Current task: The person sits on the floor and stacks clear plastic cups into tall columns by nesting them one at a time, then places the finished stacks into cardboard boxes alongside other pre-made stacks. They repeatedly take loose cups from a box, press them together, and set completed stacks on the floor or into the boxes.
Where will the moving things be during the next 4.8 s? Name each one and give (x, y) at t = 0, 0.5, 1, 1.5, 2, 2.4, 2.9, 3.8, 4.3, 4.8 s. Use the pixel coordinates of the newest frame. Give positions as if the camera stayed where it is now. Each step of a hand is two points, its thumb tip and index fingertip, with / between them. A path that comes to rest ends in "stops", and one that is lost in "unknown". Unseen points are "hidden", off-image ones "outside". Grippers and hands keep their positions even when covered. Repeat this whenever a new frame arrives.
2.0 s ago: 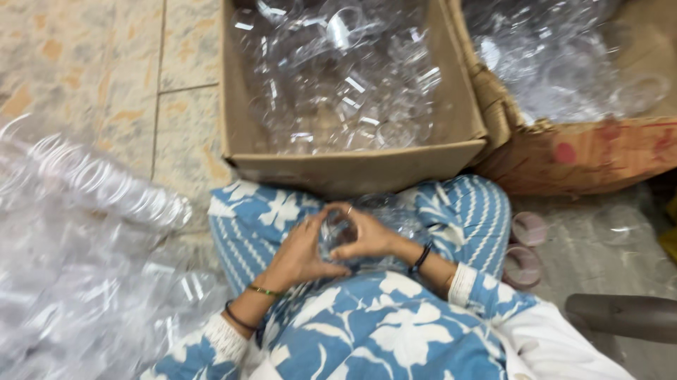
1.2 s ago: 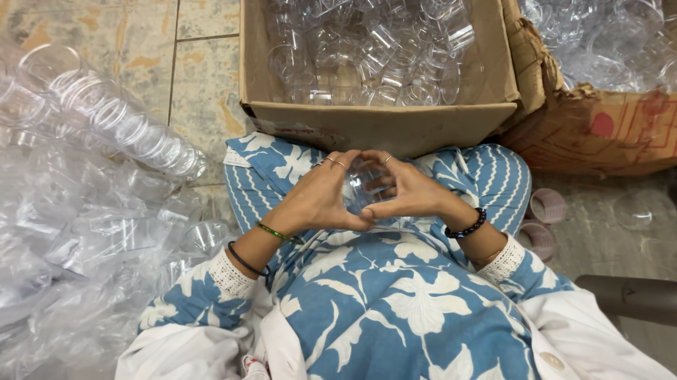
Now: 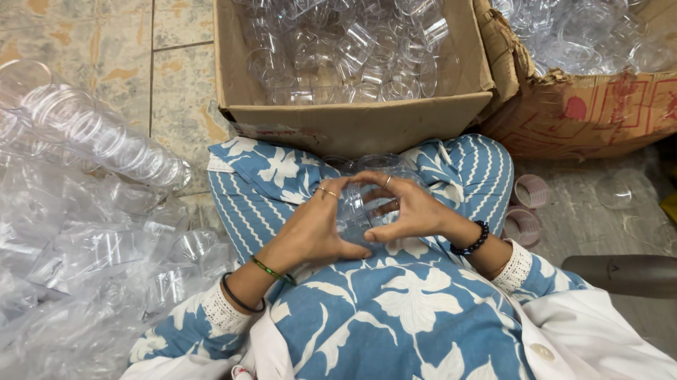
clear plastic cup with lid: (354, 213) (354, 223) (356, 225) (355, 220) (357, 197) (338, 183) (159, 151) hidden hidden hidden
clear plastic cup: hidden hidden hidden hidden hidden hidden hidden (278, 43) (261, 107) (273, 145)
left hand: (367, 256)/(343, 176) (368, 264)/(342, 185) (369, 263)/(348, 188) (366, 260)/(346, 188) (358, 214)/(353, 170) (336, 171)/(323, 154) (193, 144)/(137, 148) (236, 184)/(175, 173) (261, 110)/(239, 84) (224, 124)/(266, 114)
right hand: (369, 236)/(353, 178) (371, 245)/(352, 189) (373, 249)/(355, 194) (369, 242)/(353, 190) (372, 231)/(355, 164) (343, 211)/(343, 159) (296, 174)/(286, 120) (278, 61)/(286, 34) (337, 142)/(343, 131) (382, 143)/(377, 123)

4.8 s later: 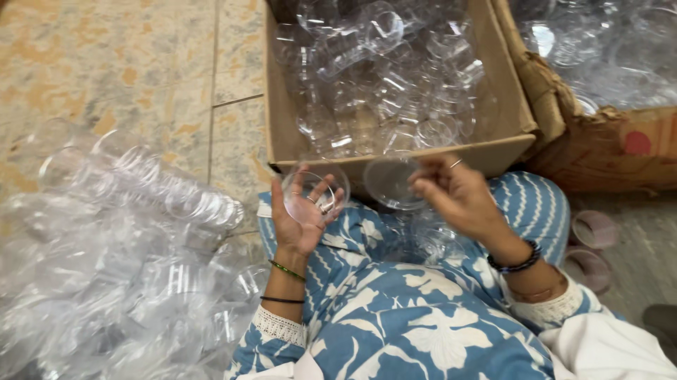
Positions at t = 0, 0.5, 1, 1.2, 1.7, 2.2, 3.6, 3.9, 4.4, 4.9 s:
clear plastic cup: (314, 193) (381, 192) (387, 196) (383, 200) (379, 203) (379, 202) (291, 205) (300, 202) (252, 195) (184, 198)
clear plastic lid: (395, 182) (410, 190) (418, 197) (415, 201) (410, 204) (407, 202) (292, 200) (300, 199) (253, 189) (179, 194)
clear plastic cup: hidden hidden hidden hidden hidden hidden (440, 34) (440, 34) (440, 34) (454, 36)
left hand: (271, 178)/(307, 164) (353, 181)/(372, 161) (362, 182)/(374, 162) (359, 187)/(372, 164) (348, 184)/(369, 167) (358, 190)/(367, 169) (323, 221)/(273, 196) (329, 227)/(282, 190) (290, 210)/(237, 188) (208, 195)/(161, 198)
right hand: (419, 189)/(414, 169) (409, 217)/(411, 156) (406, 236)/(411, 158) (406, 241)/(412, 161) (399, 248)/(404, 167) (395, 244)/(402, 164) (317, 197)/(321, 177) (323, 196)/(323, 177) (371, 140)/(373, 112) (454, 55)/(458, 53)

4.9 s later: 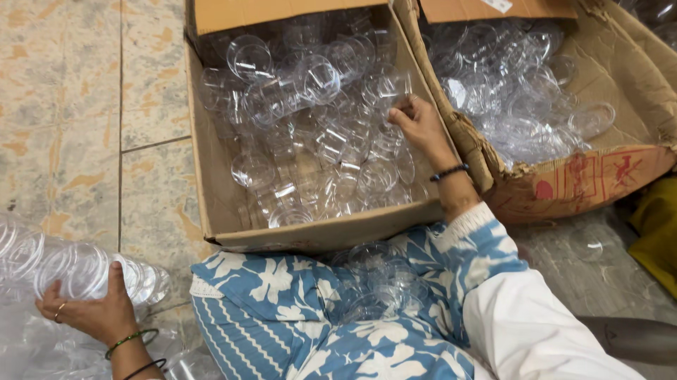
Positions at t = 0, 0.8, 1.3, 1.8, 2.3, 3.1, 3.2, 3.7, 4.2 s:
clear plastic cup: (389, 95) (305, 281) (315, 272) (322, 272) (353, 296) (356, 301) (356, 300) (338, 274) (230, 273)
clear plastic lid: hidden hidden (392, 275) (404, 273) (379, 281) (383, 283) (383, 282) (340, 256) (237, 255)
left hand: (118, 268)/(46, 284) (250, 265)/(289, 237) (271, 257)/(298, 229) (273, 254)/(304, 229) (322, 263)/(331, 233) (325, 265)/(337, 232) (325, 265)/(336, 232) (345, 271)/(306, 231) (268, 282)/(188, 253)
right hand: (388, 108)/(391, 106) (390, 298)/(387, 258) (415, 276)/(399, 258) (396, 304)/(401, 240) (373, 325)/(366, 246) (375, 329)/(369, 247) (373, 329)/(368, 246) (348, 295)/(342, 232) (270, 248)/(254, 232)

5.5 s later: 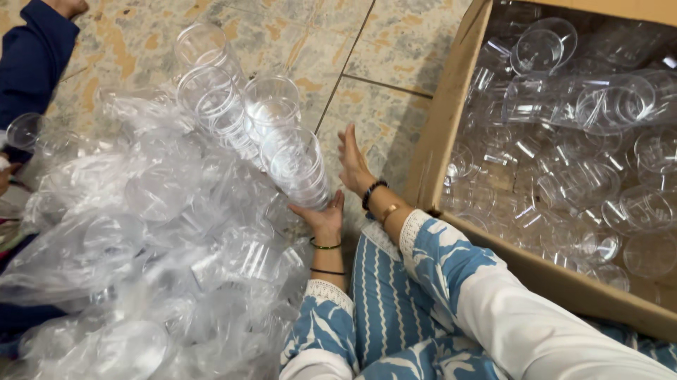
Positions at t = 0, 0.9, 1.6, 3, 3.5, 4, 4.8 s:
clear plastic cup: (296, 160) (302, 159) (269, 132) hidden hidden hidden hidden
clear plastic lid: (294, 155) (301, 154) (266, 128) hidden hidden hidden hidden
stack of clear plastic cups: (301, 176) (305, 170) (274, 144) (276, 160) stops
clear plastic cup: hidden hidden hidden hidden hidden (510, 213) (550, 331)
left hand: (281, 199)/(315, 189) (283, 197)/(306, 174) (260, 178)/(274, 153) (293, 216)/(298, 217) (518, 200)/(513, 174) (482, 225)/(530, 227) (552, 361)/(545, 277)
right hand: (351, 115)/(336, 123) (314, 100)/(289, 127) (297, 91)/(287, 108) (545, 315)/(563, 304) outside/(619, 354) outside/(616, 369) outside/(670, 355)

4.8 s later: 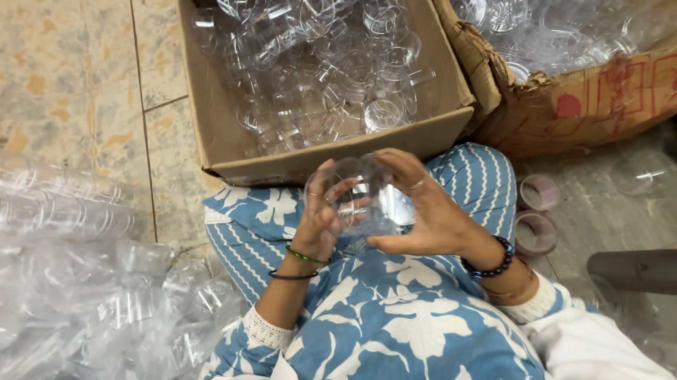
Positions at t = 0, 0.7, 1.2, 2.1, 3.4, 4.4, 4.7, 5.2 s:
clear plastic cup: (338, 196) (346, 222) (342, 212) (161, 221) hidden (157, 226) stops
clear plastic lid: (389, 201) (374, 220) (373, 212) (155, 218) hidden (149, 232) stops
clear plastic cup: hidden hidden hidden hidden (383, 117) (357, 194) (348, 219) (369, 243)
clear plastic lid: hidden hidden hidden hidden (398, 206) (395, 188) (387, 214) (388, 236)
left hand: (326, 216)/(330, 162) (350, 228)/(341, 174) (364, 222)/(332, 173) (189, 205)/(171, 208) (368, 144)/(378, 128) (377, 239)/(323, 149) (369, 257)/(310, 169) (388, 280)/(367, 201)
right hand: (380, 243)/(385, 157) (383, 258)/(380, 176) (370, 247)/(369, 177) (364, 205)/(363, 167) (459, 223)/(482, 209) (394, 224)/(395, 150) (385, 259)/(381, 179) (389, 277)/(381, 199)

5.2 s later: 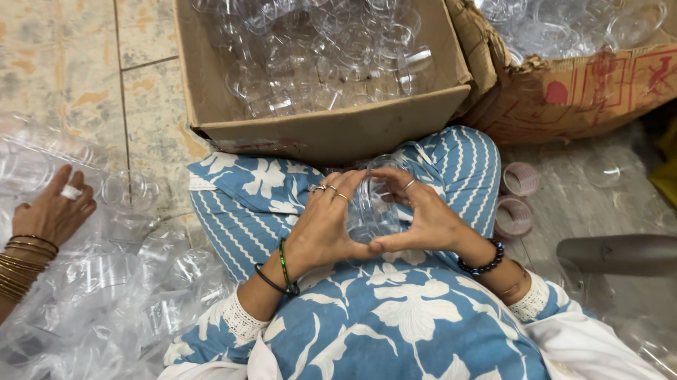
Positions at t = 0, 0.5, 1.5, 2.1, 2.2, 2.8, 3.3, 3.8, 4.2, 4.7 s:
clear plastic cup: (362, 209) (340, 202) (115, 181) stops
clear plastic lid: (379, 208) (358, 201) (109, 178) stops
clear plastic cup: (416, 61) (416, 61) hidden (401, 57) (394, 39) (331, 166) (324, 166) (303, 170) (345, 174) (357, 187)
clear plastic lid: hidden hidden hidden (389, 184) (389, 184) (384, 181) (369, 176) (383, 183) (381, 185) (379, 190)
left hand: (376, 250)/(360, 171) (337, 192)/(336, 169) (54, 181)/(11, 212) (186, 192)/(148, 194) (220, 185)/(176, 177) (285, 165)/(319, 136) (281, 151)/(318, 141) (257, 160)/(295, 142) (311, 160)/(329, 141) (327, 164)/(348, 150)
right hand: (377, 246)/(374, 171) (366, 240)/(369, 174) (350, 187)/(349, 148) (398, 76)/(413, 35) (410, 48)/(418, 28) (387, 197)/(390, 161) (363, 190)/(382, 153) (392, 208)/(387, 157) (378, 219)/(384, 140) (376, 227)/(377, 149)

